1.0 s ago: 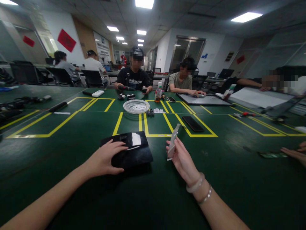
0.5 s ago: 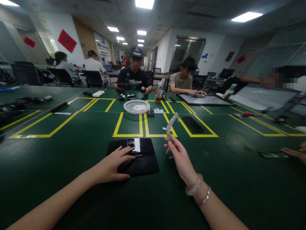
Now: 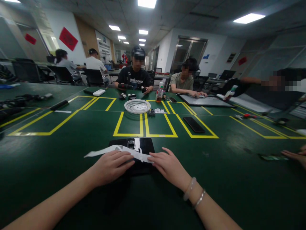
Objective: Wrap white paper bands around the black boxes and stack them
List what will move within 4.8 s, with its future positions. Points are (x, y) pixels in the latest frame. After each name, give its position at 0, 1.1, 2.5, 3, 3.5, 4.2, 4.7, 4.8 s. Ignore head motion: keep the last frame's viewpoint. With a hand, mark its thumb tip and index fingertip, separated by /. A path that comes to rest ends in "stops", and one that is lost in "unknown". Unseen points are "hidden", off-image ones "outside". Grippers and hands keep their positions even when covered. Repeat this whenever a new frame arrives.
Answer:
flat black box: (132, 157) (131, 157) (76, 129) (61, 135) (41, 143) stops
white ribbon band: (120, 150) (120, 162) (74, 135) (60, 139) (44, 143) (125, 161) (125, 158) (127, 149)
left hand: (128, 166)/(135, 164) (128, 166)/(131, 164) (83, 135)/(75, 131) unknown
right hand: (155, 163)/(147, 159) (152, 167)/(147, 163) (156, 164)/(151, 160) (156, 165)/(151, 161) (155, 165)/(151, 161) (155, 166)/(147, 152) (154, 166)/(148, 156) (155, 161)/(151, 149)

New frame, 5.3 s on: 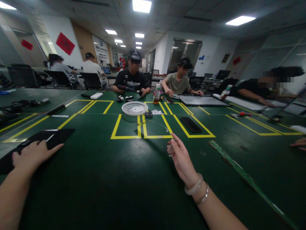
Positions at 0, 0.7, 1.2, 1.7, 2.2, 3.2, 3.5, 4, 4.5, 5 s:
flat black box: (38, 146) (95, 135) (133, 164) (134, 164) (133, 164) (131, 162) (131, 162) (131, 162) (131, 162) (128, 162)
white ribbon band: (159, 125) (165, 130) (166, 132) (169, 132) (154, 122) (115, 169) stops
left hand: (64, 146)/(56, 153) (93, 145)/(89, 134) (124, 186)/(133, 162) (127, 185)/(135, 163) (126, 186)/(136, 164) (127, 171)/(133, 169) (126, 172)/(132, 170) (127, 173)/(132, 169) (129, 177)/(133, 166) (126, 182)/(133, 156)
right hand: (172, 140)/(171, 134) (175, 141)/(169, 143) (177, 144)/(172, 142) (173, 142)/(168, 140) (159, 149)/(154, 140) (153, 171)/(147, 169) (153, 170)/(149, 171) (147, 179)/(139, 170) (146, 176)/(139, 169) (153, 162)/(146, 151)

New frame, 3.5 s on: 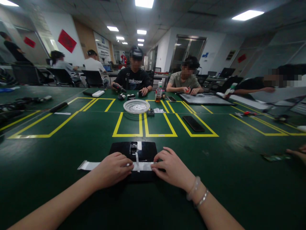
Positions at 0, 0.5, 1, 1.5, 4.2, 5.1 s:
flat black box: (133, 160) (133, 160) (133, 160) (130, 160) (32, 147) (32, 147)
white ribbon band: (118, 166) (118, 166) (118, 166) (117, 166) hidden (121, 158)
left hand: (128, 170)/(134, 168) (129, 171)/(134, 167) (131, 175)/(135, 164) (128, 180)/(135, 155) unknown
right hand: (155, 169)/(151, 170) (149, 177)/(141, 168) (148, 175)/(141, 168) (156, 160)/(149, 149) (156, 163)/(148, 154) (151, 166)/(144, 154)

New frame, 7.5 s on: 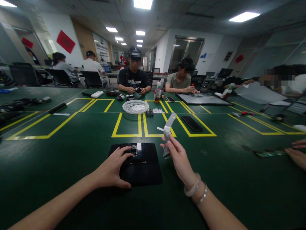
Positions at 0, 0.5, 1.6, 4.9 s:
white ribbon band: (168, 127) (119, 167) (120, 168) hidden
left hand: (127, 185)/(134, 155) (132, 182)/(138, 180) (133, 184)/(141, 170) unknown
right hand: (167, 141)/(167, 133) (151, 167)/(143, 165) (149, 174)/(142, 170) (156, 159)/(147, 153)

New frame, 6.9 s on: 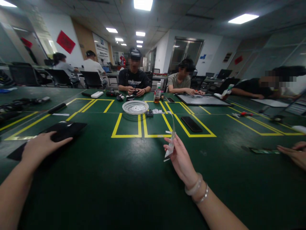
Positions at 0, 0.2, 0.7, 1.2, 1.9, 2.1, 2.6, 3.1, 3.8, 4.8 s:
flat black box: hidden (95, 133) (135, 159) (134, 160) (132, 158) (132, 158) (132, 158) (131, 159) (117, 148) (28, 145)
white ribbon band: (173, 132) (173, 132) (176, 129) (171, 126) (119, 166) (119, 166) (120, 166) (120, 166) (107, 155) (37, 148)
right hand: (173, 138)/(173, 132) (174, 138)/(173, 132) (174, 138)/(174, 132) (165, 146)/(162, 135) (149, 168)/(144, 164) (149, 168)/(144, 166) (148, 170)/(145, 167) (148, 171)/(144, 166) (156, 157)/(150, 152) (155, 158)/(149, 155)

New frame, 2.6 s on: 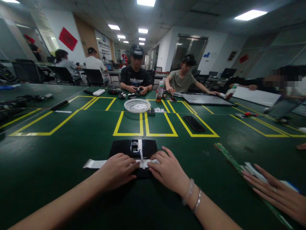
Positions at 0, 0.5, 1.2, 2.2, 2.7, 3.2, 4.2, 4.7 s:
flat black box: (134, 157) (133, 158) (119, 146) (31, 142) (31, 141) (33, 142) (33, 142) hidden
white ribbon band: (122, 164) (122, 164) (109, 153) (40, 144) (41, 144) (50, 142) (134, 136) (170, 132)
left hand: (133, 174)/(138, 166) (134, 179)/(139, 157) (121, 160)/(123, 140) (56, 139)/(40, 143) (58, 141)/(46, 145) (64, 139)/(59, 139) (103, 137)/(105, 125) unknown
right hand: (151, 169)/(147, 166) (151, 170)/(146, 165) (159, 157)/(152, 151) (158, 158)/(151, 154) (158, 159)/(151, 155) (157, 159)/(151, 156) (160, 152)/(156, 141) (172, 140)/(170, 136)

